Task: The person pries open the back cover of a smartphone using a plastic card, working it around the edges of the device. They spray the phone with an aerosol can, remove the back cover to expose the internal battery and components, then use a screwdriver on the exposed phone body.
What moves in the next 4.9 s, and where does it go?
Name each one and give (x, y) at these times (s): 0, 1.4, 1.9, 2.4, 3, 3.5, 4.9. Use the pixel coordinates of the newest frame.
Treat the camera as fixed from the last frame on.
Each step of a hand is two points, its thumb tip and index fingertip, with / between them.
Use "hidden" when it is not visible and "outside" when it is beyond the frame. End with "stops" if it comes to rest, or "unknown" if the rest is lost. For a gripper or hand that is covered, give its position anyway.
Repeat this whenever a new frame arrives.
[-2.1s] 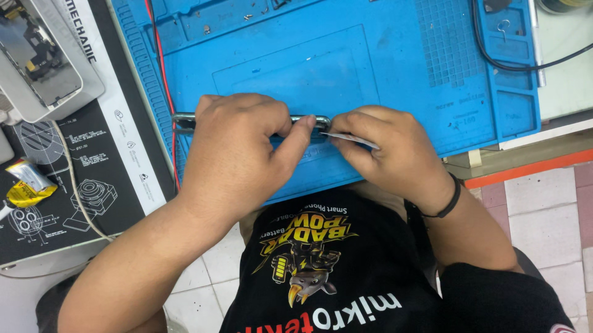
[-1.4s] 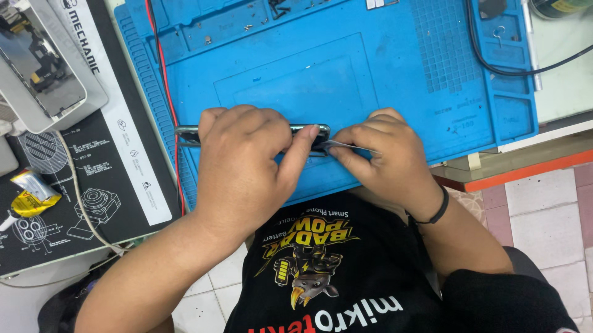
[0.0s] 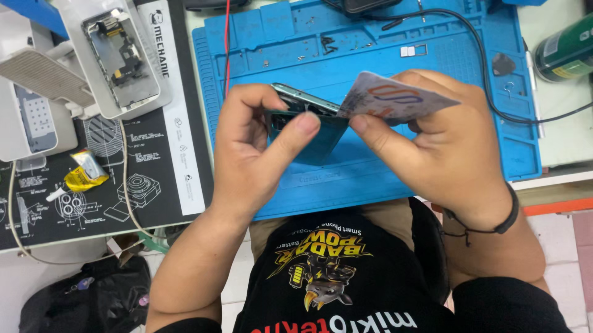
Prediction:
teal smartphone body: (306, 100) (298, 115) (298, 107) (250, 127) (184, 218) (197, 221) (213, 208)
dark phone back cover: (310, 139) (302, 160) (325, 153) (426, 118) (219, 97) hidden (190, 66)
white plastic card with logo: (397, 98) (393, 143) (418, 117) stops
left hand: (310, 126)/(281, 114) (294, 126)/(272, 109) (312, 123)/(278, 102) (214, 112)/(199, 104) (133, 211)/(111, 209) (157, 210)/(136, 209) (176, 195)/(150, 194)
right hand: (356, 122)/(364, 107) (363, 156)/(364, 154) (343, 190)/(356, 156) (404, 160)/(404, 137) (163, 50)/(152, 19) unknown

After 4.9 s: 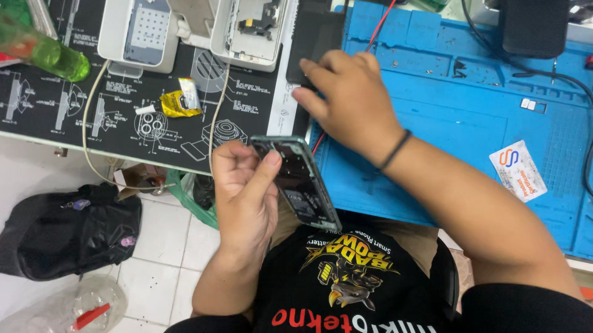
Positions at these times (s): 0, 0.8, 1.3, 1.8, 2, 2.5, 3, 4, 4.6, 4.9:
teal smartphone body: (298, 183) (410, 169) stops
white plastic card with logo: (517, 172) (517, 172) (526, 172) outside outside outside stops
black smartphone: (535, 26) (535, 26) (535, 26) (535, 26) (535, 26) (535, 26) (535, 26) (535, 26) (535, 26) outside
left hand: (273, 159)/(247, 148) (358, 185)/(338, 176) (354, 192)/(343, 165) (349, 183)/(340, 160) (342, 176)/(336, 167) (349, 184)/(335, 181) (353, 186)/(337, 184) (340, 182)/(328, 183) (350, 183)/(337, 184) (361, 184)/(346, 183)
right hand: (303, 97)/(309, 68) (415, 169)/(423, 149) (501, 186)/(546, 163) (590, 131)/outside (577, 114)/(592, 119) unknown

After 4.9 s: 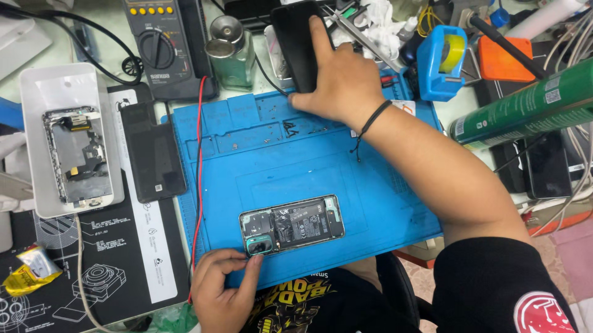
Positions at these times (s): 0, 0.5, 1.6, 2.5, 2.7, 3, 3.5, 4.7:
black smartphone: (301, 46) (364, 25) (301, 49) stops
flat metal file: (361, 39) hidden (376, 45) hidden hidden hidden hidden (383, 58)
right hand: (302, 103)/(322, 17) (359, 24)/(360, 22) (352, 33)/(345, 33) (362, 54)/(360, 48) (353, 59)/(357, 45) (356, 54)/(353, 39) (352, 50)/(349, 38) outside

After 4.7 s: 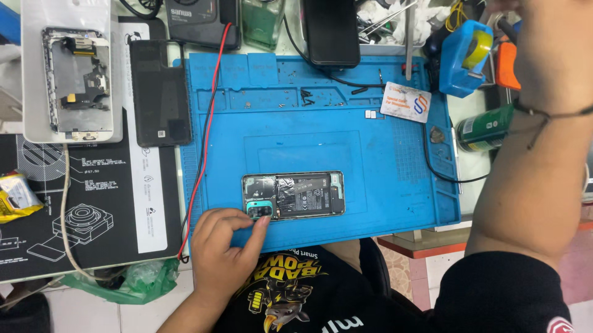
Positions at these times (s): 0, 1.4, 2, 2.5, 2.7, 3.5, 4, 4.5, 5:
grey precision screwdriver: hidden (370, 220) (364, 230) (348, 232) (345, 232) (346, 229) (341, 249) (328, 279) (355, 260)
left hand: (264, 221)/(245, 225) (332, 231)/(326, 213) (338, 238)/(334, 216) (329, 231)/(318, 213) (325, 229)/(319, 215) (315, 225)/(314, 213) (324, 255)/(319, 237) (306, 286)/(302, 271) (304, 287)/(294, 233)
right hand: outside (384, 217)/(379, 219) (379, 220)/(367, 237) (370, 231)/(351, 253) (366, 231)/(350, 252) (366, 235)/(352, 242) (359, 249)/(348, 258) (345, 278)/(337, 290) (363, 268)/(368, 252)

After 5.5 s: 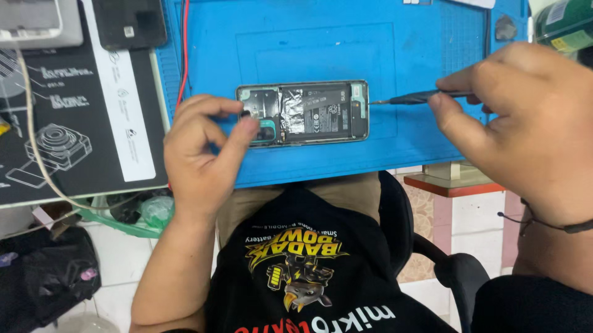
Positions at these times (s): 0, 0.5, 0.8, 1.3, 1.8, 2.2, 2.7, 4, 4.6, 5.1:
grey precision screwdriver: (426, 97) (397, 92) (385, 100) (403, 97) (398, 99) (407, 98) (426, 109) (422, 113) (384, 116) (399, 114)
left hand: (255, 120)/(229, 142) (242, 131)/(226, 140) (236, 138)/(220, 132) (244, 133)/(197, 97) (241, 131)/(213, 97) (267, 146)/(243, 141) (319, 144)/(306, 108) (291, 153)/(258, 100) (287, 152)/(258, 101) (288, 152)/(260, 106)
right hand: (441, 103)/(452, 86) (413, 91)/(417, 79) (404, 107)/(445, 98) (416, 114)/(398, 76) (424, 105)/(399, 85) (413, 121)/(400, 85) (440, 100)/(443, 98) (420, 112)/(439, 102) (404, 141)/(397, 97) (412, 119)/(404, 82)

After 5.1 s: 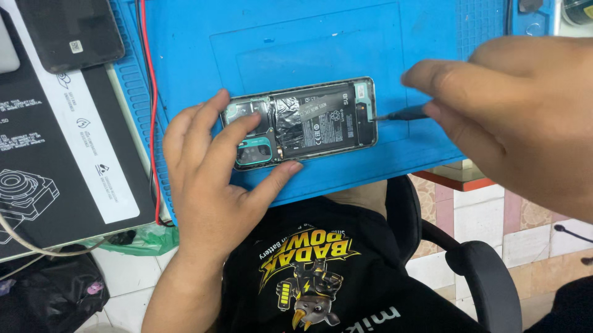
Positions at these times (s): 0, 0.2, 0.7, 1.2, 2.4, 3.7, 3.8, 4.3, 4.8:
grey precision screwdriver: (415, 113) (409, 113) (441, 100) (379, 119) (382, 103) (451, 59) (448, 57) (383, 80) (402, 69)
right hand: (431, 118)/(419, 74) (433, 130)/(426, 98) (450, 104)/(456, 86) (428, 151)/(410, 108) (405, 115)/(419, 88) (452, 59)/(461, 36) (448, 60)/(459, 38) (411, 76)/(459, 53) (420, 60)/(410, 27)

